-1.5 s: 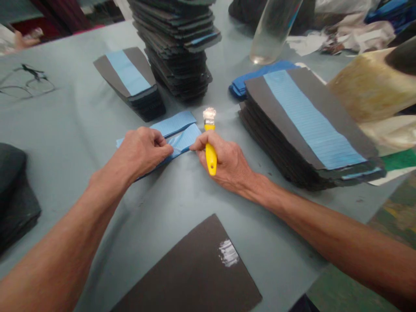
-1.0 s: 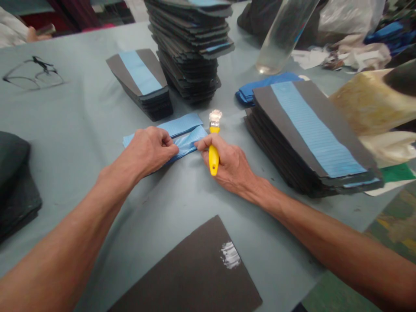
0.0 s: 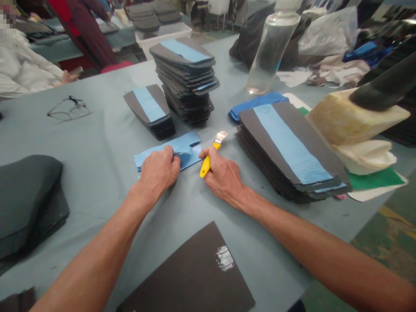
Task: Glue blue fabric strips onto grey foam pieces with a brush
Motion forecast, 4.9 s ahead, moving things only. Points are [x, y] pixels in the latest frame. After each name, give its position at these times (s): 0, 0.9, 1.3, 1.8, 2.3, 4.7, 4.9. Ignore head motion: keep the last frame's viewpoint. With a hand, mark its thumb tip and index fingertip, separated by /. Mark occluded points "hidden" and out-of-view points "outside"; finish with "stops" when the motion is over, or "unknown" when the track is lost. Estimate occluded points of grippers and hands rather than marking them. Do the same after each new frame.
yellow-handled glue brush: [212, 153] [185, 150] [187, 155] [178, 145] [177, 153] hidden hidden
light blue fabric strip: [182, 159] [168, 160] [166, 164] [109, 178] outside hidden hidden
left hand: [174, 157]/[173, 159] [175, 158]/[170, 166] [170, 157]/[168, 165] [100, 166]/[94, 177] outside unknown
right hand: [210, 171]/[200, 158] [182, 165]/[174, 159] [185, 166]/[179, 159] [167, 169]/[173, 154] [168, 168]/[169, 163] unknown

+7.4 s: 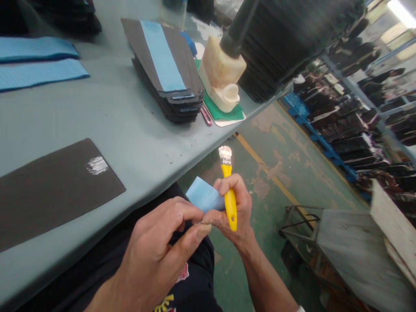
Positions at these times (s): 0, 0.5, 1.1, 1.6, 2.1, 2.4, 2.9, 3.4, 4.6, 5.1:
yellow-handled glue brush: [229, 186] [234, 188] [283, 180] [211, 202] [92, 187] [129, 168] [234, 200] [79, 231] outside outside
light blue fabric strip: [208, 196] [213, 197] [252, 185] [183, 214] [122, 201] [109, 187] [143, 220] [54, 267] outside outside
left hand: [203, 222]/[202, 229] [182, 235]/[183, 262] [200, 219]/[206, 195] [169, 214]/[179, 211] [142, 254]/[135, 201] [101, 230]/[121, 234] [86, 250]/[113, 270] [51, 277]/[100, 283] outside outside
right hand: [202, 224]/[218, 195] [195, 233]/[223, 203] [266, 210]/[272, 194] [180, 268]/[204, 222] unknown

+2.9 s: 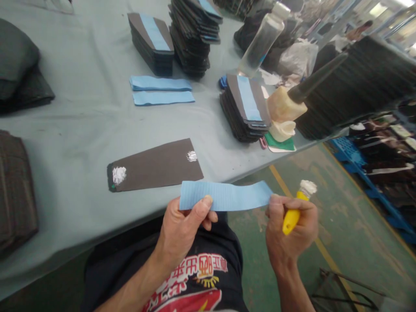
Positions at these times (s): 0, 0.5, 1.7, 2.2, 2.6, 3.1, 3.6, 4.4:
yellow-handled glue brush: [298, 206] [221, 181] [131, 152] stops
light blue fabric strip: [226, 196] [195, 198] [140, 169] [142, 171] [142, 171] [144, 172] stops
left hand: [212, 195]/[213, 217] [198, 201]/[198, 224] [127, 214]/[128, 200] [121, 211]/[123, 197] [121, 211]/[124, 198] [125, 204]/[125, 192] stops
right hand: [272, 196]/[286, 207] [188, 198]/[209, 187] [116, 171]/[126, 166] [117, 173]/[124, 166] [118, 172]/[124, 166] [118, 173]/[125, 167] [117, 172]/[123, 167] [122, 172]/[122, 169]

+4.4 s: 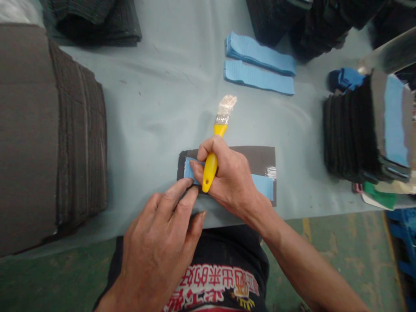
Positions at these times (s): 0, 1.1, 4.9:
yellow-handled glue brush: [217, 143] [224, 141] [312, 139]
light blue fabric strip: [228, 179] [231, 181] [231, 171]
right hand: [196, 164]/[201, 163] [202, 166]/[203, 158] [280, 150]/[278, 149]

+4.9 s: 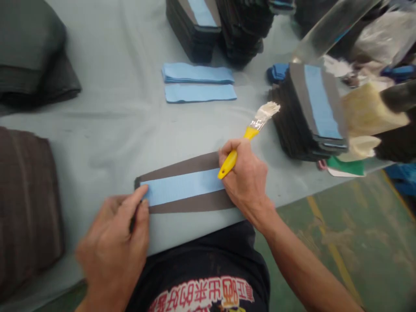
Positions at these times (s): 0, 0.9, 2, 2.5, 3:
yellow-handled glue brush: [247, 140] [236, 180] [236, 175] [231, 175] [240, 168]
right hand: [227, 155]/[223, 155] [220, 190]/[219, 197] [218, 187]/[217, 185] [215, 186]/[216, 186] [219, 180]/[222, 174]

